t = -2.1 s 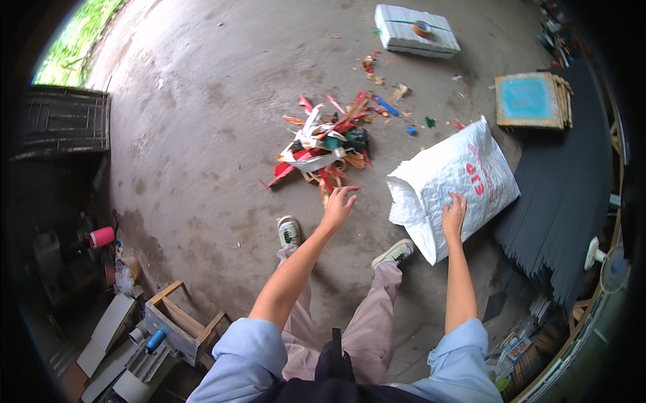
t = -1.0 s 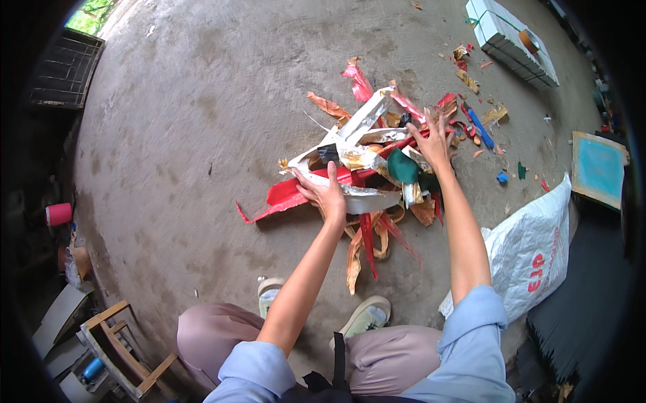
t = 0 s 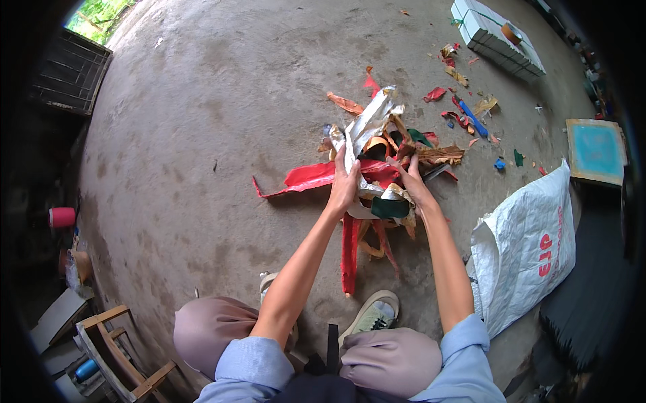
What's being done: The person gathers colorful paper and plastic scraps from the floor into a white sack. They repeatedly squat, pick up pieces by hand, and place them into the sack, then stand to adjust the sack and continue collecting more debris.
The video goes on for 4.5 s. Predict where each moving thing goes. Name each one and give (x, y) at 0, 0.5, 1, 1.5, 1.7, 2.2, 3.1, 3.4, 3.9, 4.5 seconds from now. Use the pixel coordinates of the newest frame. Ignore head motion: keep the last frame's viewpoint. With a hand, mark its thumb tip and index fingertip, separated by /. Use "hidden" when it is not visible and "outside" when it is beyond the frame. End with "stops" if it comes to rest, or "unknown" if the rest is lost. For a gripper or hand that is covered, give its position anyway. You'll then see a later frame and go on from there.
bundle of colorful scrap strips: (376, 166) (383, 165) (382, 171) (385, 171) (379, 172) (393, 177) (398, 180) (424, 191) (478, 287) (432, 348)
looped tan tape strip: hidden hidden hidden hidden hidden hidden hidden hidden (440, 266) (423, 257)
left hand: (358, 160)/(342, 145) (365, 164)/(365, 148) (353, 163)/(340, 144) (355, 173)/(340, 147) (351, 171)/(336, 146) (384, 182)/(391, 162) (381, 189)/(387, 169) (367, 120)/(375, 116) (517, 162)/(511, 164) (492, 309)/(494, 304)
right hand: (389, 158)/(410, 149) (386, 157)/(401, 146) (439, 183)/(446, 154) (406, 216)/(426, 196) (394, 217)/(421, 194) (387, 193)/(389, 185) (394, 182)/(399, 181) (429, 205)/(438, 201) (481, 333)/(486, 328) (416, 396)/(417, 395)

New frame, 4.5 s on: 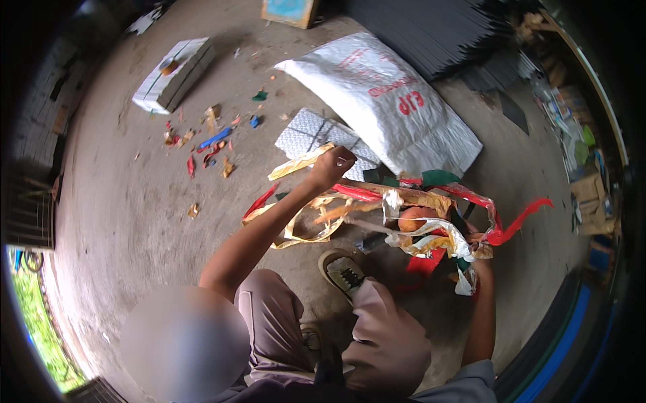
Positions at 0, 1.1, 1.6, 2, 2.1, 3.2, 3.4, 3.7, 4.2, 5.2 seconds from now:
white woven sack with red print: (389, 106) (346, 83) (228, 104) (239, 105) (239, 105) (227, 89) (239, 86) (241, 99) (242, 100) (257, 105)
bundle of colorful scrap strips: (419, 217) (407, 177) (294, 168) (323, 171) (330, 171) (325, 139) (332, 123) (311, 142) (313, 135) (344, 133)
looped tan tape strip: (298, 220) (312, 217) (301, 223) (301, 225) (303, 224) (295, 218) stops
left hand: (354, 162)/(353, 158) (321, 120)/(307, 104) (201, 183)/(194, 171) (271, 183)/(260, 155) (271, 177)/(262, 155) (245, 166)/(245, 141) (267, 162)/(259, 139) (251, 165)/(246, 148) (268, 150)/(269, 133) (320, 163)/(323, 151)
right hand: (462, 245)/(463, 243) (437, 190)/(438, 169) (326, 164)/(324, 158) (366, 169)/(363, 150) (374, 172)/(371, 150) (345, 80)/(351, 86) (335, 86)/(344, 89) (315, 123)/(322, 118) (325, 122)/(323, 111) (429, 123)/(424, 101)

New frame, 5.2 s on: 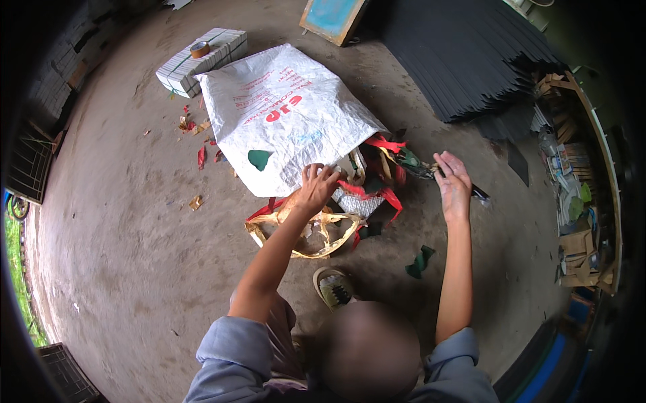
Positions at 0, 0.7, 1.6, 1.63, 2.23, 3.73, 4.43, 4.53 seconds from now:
bundle of colorful scrap strips: (368, 171) (348, 172) (348, 176) (350, 174) (336, 162) (327, 157) stops
small red scrap strip: hidden hidden hidden hidden hidden (351, 238) (360, 238) (377, 236)
small dark green scrap: hidden hidden hidden hidden (362, 212) (366, 215) (368, 237) (383, 239)
left hand: (333, 186)/(339, 175) (336, 193)/(337, 183) (324, 199)/(328, 178) (323, 200)/(328, 178) (285, 163)/(294, 147) (317, 228)/(317, 207) (319, 226)/(322, 216) (319, 224)/(322, 215)
right hand: (443, 176)/(444, 153) (376, 179)/(376, 164) (349, 198)/(354, 176) (349, 198)/(355, 176) (352, 192)/(380, 169) (370, 214)/(373, 209) (369, 240)/(369, 231) (382, 240)/(385, 231)

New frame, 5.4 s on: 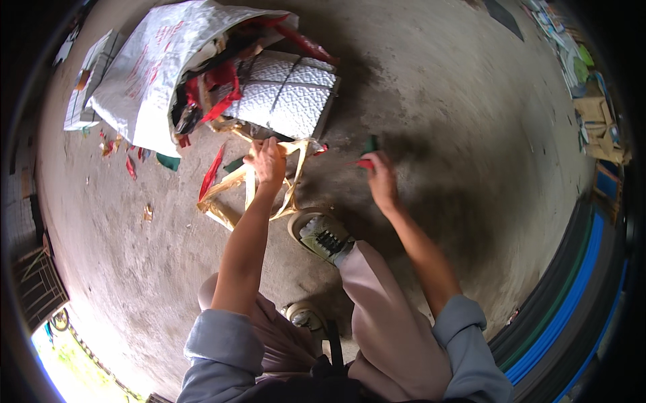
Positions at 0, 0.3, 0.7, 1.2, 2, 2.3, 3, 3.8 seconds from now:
looped tan tape strip: (254, 179) (237, 191) (179, 234) (192, 254) (206, 263) (213, 259) (136, 226) (151, 43)
twisted dark green scrap: (371, 145) (338, 154) (191, 190) (186, 213) (184, 232) (194, 239) (114, 218) hidden
small red scrap strip: (364, 163) (327, 141) (163, 189) (163, 230) (189, 252) (196, 259) hidden hidden
left hand: (278, 150)/(276, 146) (249, 164)/(245, 154) (183, 207)/(175, 203) (189, 223)/(178, 225) (203, 268)/(206, 283) (202, 276)/(211, 269) (127, 233)/(135, 220) (119, 69)/(145, 56)
right hand: (372, 168)/(369, 158) (344, 147)/(348, 137) (199, 168)/(193, 158) (178, 212)/(172, 208) (200, 257)/(192, 237) (212, 268)/(197, 244) (154, 220)/(132, 195) (191, 40)/outside

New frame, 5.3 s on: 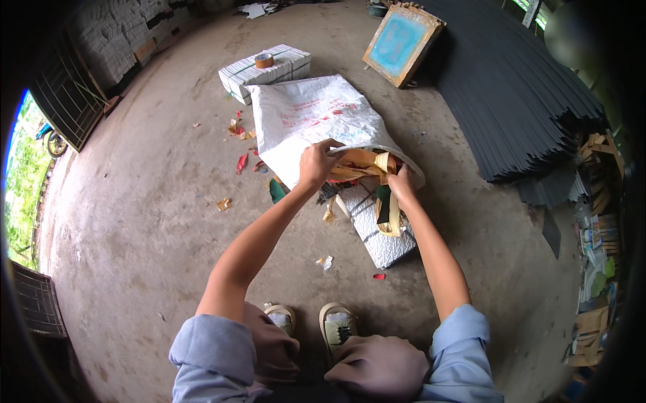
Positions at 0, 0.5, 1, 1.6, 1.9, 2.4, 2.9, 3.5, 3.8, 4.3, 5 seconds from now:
white woven sack with red print: (323, 126) (323, 126) (319, 127) (317, 129) (323, 131) (335, 65) outside (244, 132) (243, 146) (218, 153) outside
looped tan tape strip: (373, 176) (381, 173) (397, 174) (385, 170) (377, 168) outside hidden outside (117, 60) hidden hidden
left hand: (346, 155)/(342, 150) (349, 171)/(347, 157) (371, 169)/(377, 150) (346, 180)/(355, 161) (299, 175)/(282, 160) (237, 36)/(221, 32) unknown
right hand: (390, 173)/(400, 163) (381, 148)/(379, 142) (383, 156)/(385, 148) (410, 167)/(414, 169) (408, 161)/(415, 161) (409, 7)/(419, 25) unknown

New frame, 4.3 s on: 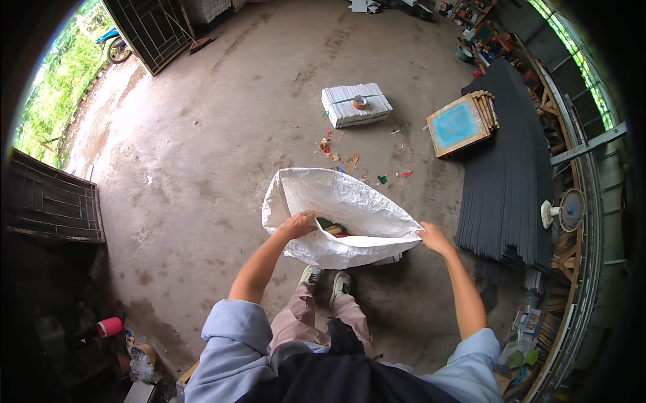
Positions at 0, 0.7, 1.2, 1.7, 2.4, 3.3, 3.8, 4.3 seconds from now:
white woven sack with red print: (338, 217) (426, 174) (504, 188) (437, 204) (394, 217) (407, 222) (410, 213) (411, 213)
left hand: (316, 230)/(311, 218) (415, 128)/(416, 121) (474, 137)/(476, 134) (394, 192)/(396, 188) (364, 257)/(378, 239) (392, 232)/(397, 224) (397, 236)/(406, 233) (397, 229)/(404, 223)
right hand: (416, 231)/(417, 230) (509, 202)/(505, 201) (541, 214)/(542, 209) (444, 252)/(450, 252) (395, 253)/(404, 267) (390, 254)/(400, 245) (408, 236)/(412, 232) (398, 251)/(404, 249)

